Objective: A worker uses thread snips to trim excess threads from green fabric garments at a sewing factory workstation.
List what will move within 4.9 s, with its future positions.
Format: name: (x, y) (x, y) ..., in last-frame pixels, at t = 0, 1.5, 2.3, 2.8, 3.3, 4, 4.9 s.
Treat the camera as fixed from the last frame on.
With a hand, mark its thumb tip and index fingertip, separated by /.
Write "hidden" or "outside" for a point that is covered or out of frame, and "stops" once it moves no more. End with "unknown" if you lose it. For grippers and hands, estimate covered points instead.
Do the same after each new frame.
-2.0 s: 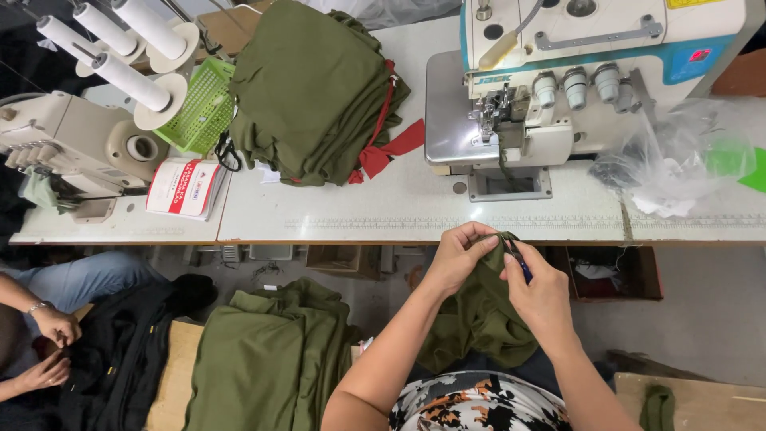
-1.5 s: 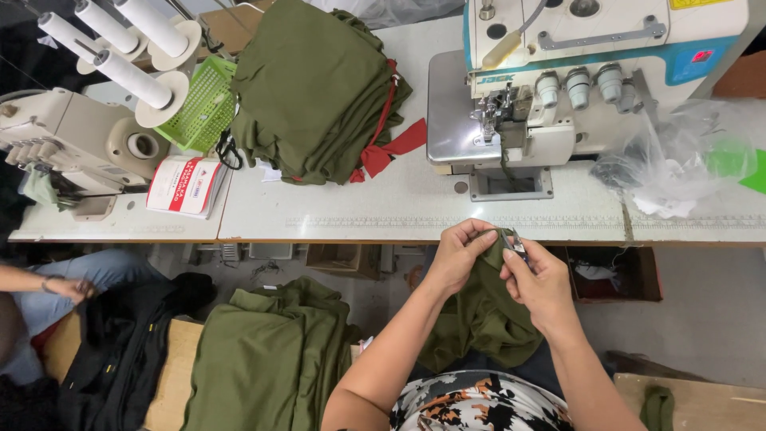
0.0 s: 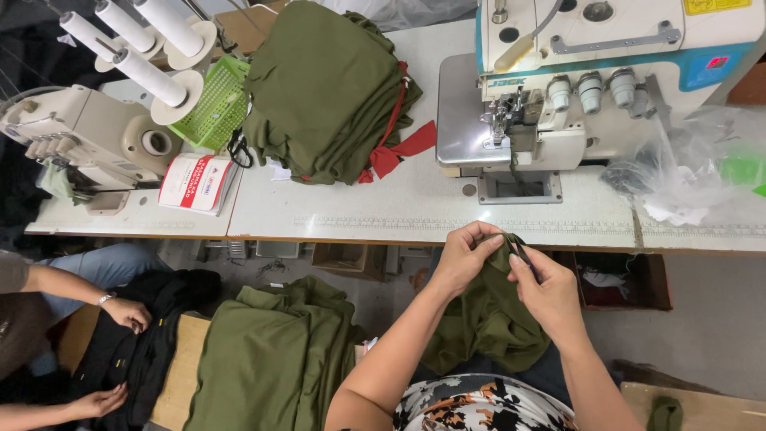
olive green garment: (488, 316) (486, 321) (486, 312) (492, 308) (489, 301) (487, 307) (488, 312)
blue-handled thread snips: (523, 256) (521, 270) (540, 276) (553, 238) (542, 226) (524, 261) (525, 268)
right hand: (516, 260)/(511, 248) (516, 246)/(510, 260) (532, 246)/(522, 256) (522, 236)/(525, 237) (521, 226)/(520, 228) (528, 239)/(507, 241) (519, 239)/(509, 249)

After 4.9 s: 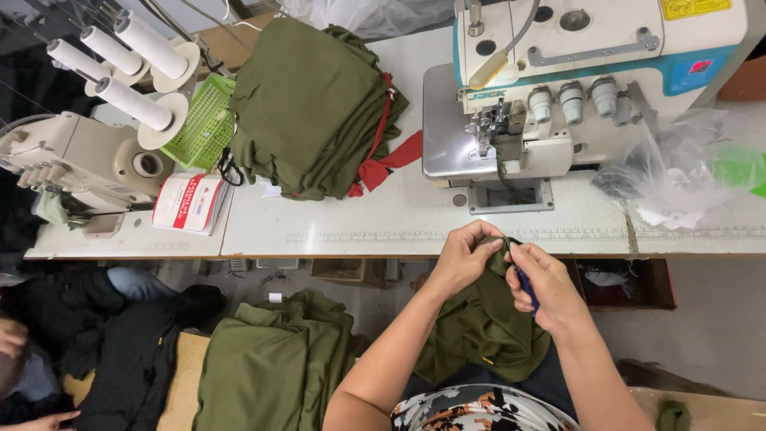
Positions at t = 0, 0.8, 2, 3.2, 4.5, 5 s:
blue-handled thread snips: (522, 277) (522, 279) (527, 282) (523, 280) (549, 253) (548, 250)
left hand: (504, 240)/(505, 237) (503, 243)/(506, 239) (506, 242)/(508, 239) (505, 250)/(507, 248) (508, 256)/(507, 257) (507, 252)/(503, 249)
right hand: (514, 247)/(505, 258) (514, 250)/(508, 269) (529, 253)/(502, 265) (516, 245)/(510, 274) (524, 254)/(523, 259) (525, 243)/(523, 255)

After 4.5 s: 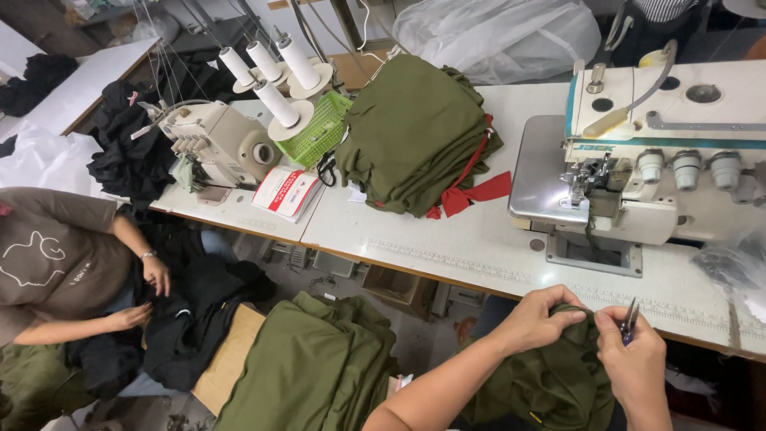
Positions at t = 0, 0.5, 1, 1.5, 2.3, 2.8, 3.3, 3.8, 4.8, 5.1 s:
blue-handled thread snips: (630, 323) (631, 318) (593, 351) (589, 348) (588, 348) (588, 350) (589, 351) (588, 348) (613, 338) (609, 335)
left hand: (583, 313)/(582, 315) (582, 309)/(578, 306) (575, 303)/(575, 300) (577, 304)/(578, 303) (576, 305)/(577, 303) (571, 304)/(572, 303) (570, 305)/(572, 304) (568, 305)/(569, 308) (569, 319)/(571, 320) (567, 317)/(569, 320)
right hand: (600, 317)/(598, 322) (604, 305)/(599, 317) (596, 318)/(569, 319) (592, 318)/(566, 320) (591, 316)/(566, 320) (589, 317)/(564, 321) (589, 315)/(564, 321) (585, 316)/(566, 326) (583, 328)/(585, 331) (586, 328)/(584, 331)

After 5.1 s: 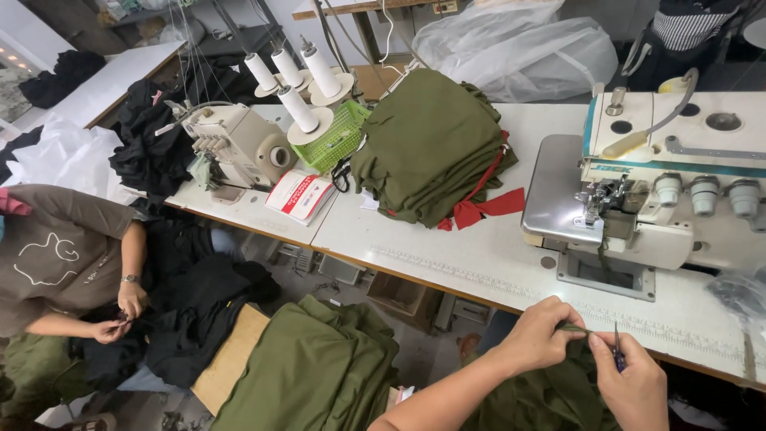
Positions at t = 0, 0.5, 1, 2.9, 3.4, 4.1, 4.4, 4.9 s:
olive green garment: (553, 393) (552, 393) (551, 398) (534, 384) (539, 386) (535, 381) (533, 379) (535, 402)
blue-handled thread snips: (619, 351) (620, 348) (616, 351) (628, 362) (622, 358) (625, 363) (597, 373) (591, 374)
left hand: (577, 330)/(579, 333) (584, 335)/(583, 335) (577, 335)/(586, 333) (554, 352)/(553, 350) (565, 345)/(563, 342) (558, 329)/(552, 330) (558, 324)/(554, 321) (566, 323)/(566, 319)
right hand: (595, 343)/(594, 346) (597, 339)/(595, 344) (593, 344)/(595, 345) (578, 360)/(583, 360) (582, 354)/(583, 356) (638, 331)/(607, 332) (601, 338)/(572, 335) (596, 338)/(574, 337)

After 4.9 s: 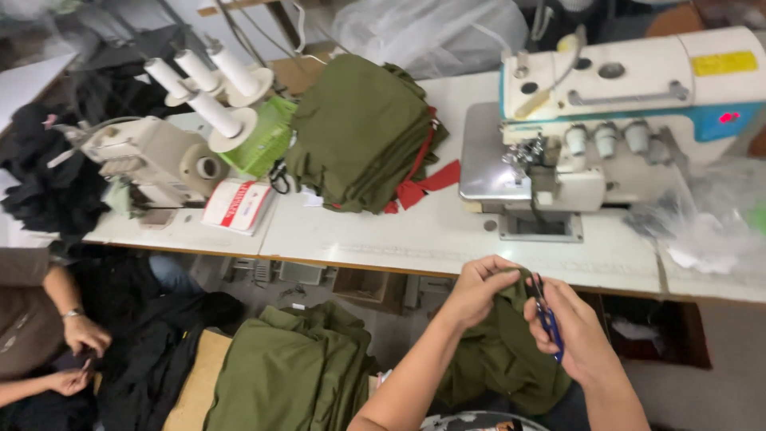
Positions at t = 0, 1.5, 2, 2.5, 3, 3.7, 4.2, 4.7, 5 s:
olive green garment: (503, 353) (501, 351) (501, 351) (499, 351) (492, 338) (499, 331) (508, 334) (511, 338) (513, 338)
blue-handled thread snips: (546, 316) (536, 312) (534, 312) (534, 312) (533, 311) (534, 307) (558, 294) (554, 294) (561, 291)
left hand: (518, 275)/(517, 272) (518, 274)/(519, 274) (517, 275)/(517, 275) (515, 274)/(515, 274) (515, 272)/(516, 272) (514, 273)/(514, 271) (518, 281)/(522, 283) stops
right hand: (545, 283)/(527, 286) (529, 283)/(530, 289) (531, 281)/(530, 291) (531, 281)/(533, 296) (529, 278)/(525, 291) (531, 277)/(523, 284) (534, 289)/(536, 294) stops

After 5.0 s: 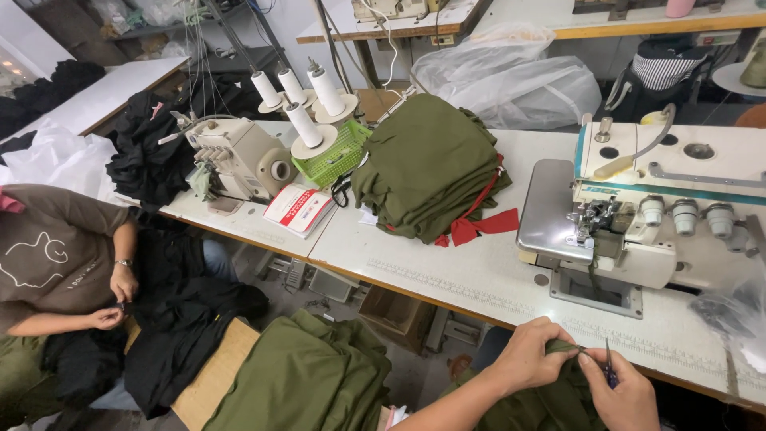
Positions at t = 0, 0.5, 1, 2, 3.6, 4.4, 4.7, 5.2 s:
olive green garment: (551, 402) (547, 407) (554, 410) (532, 395) (545, 388) (533, 395) (535, 399) (536, 405)
blue-handled thread snips: (609, 365) (605, 366) (609, 365) (599, 362) hidden (603, 377) (581, 374) (576, 371)
left hand: (574, 350)/(573, 351) (568, 351)/(568, 350) (571, 355)/(576, 351) (557, 355)/(556, 354) (564, 359)/(563, 356) (547, 321)/(546, 321) (555, 319)/(554, 320) (561, 323)/(561, 326)
right hand: (585, 358)/(583, 361) (585, 360)/(585, 364) (589, 358)/(584, 360) (565, 363)/(573, 372) unknown

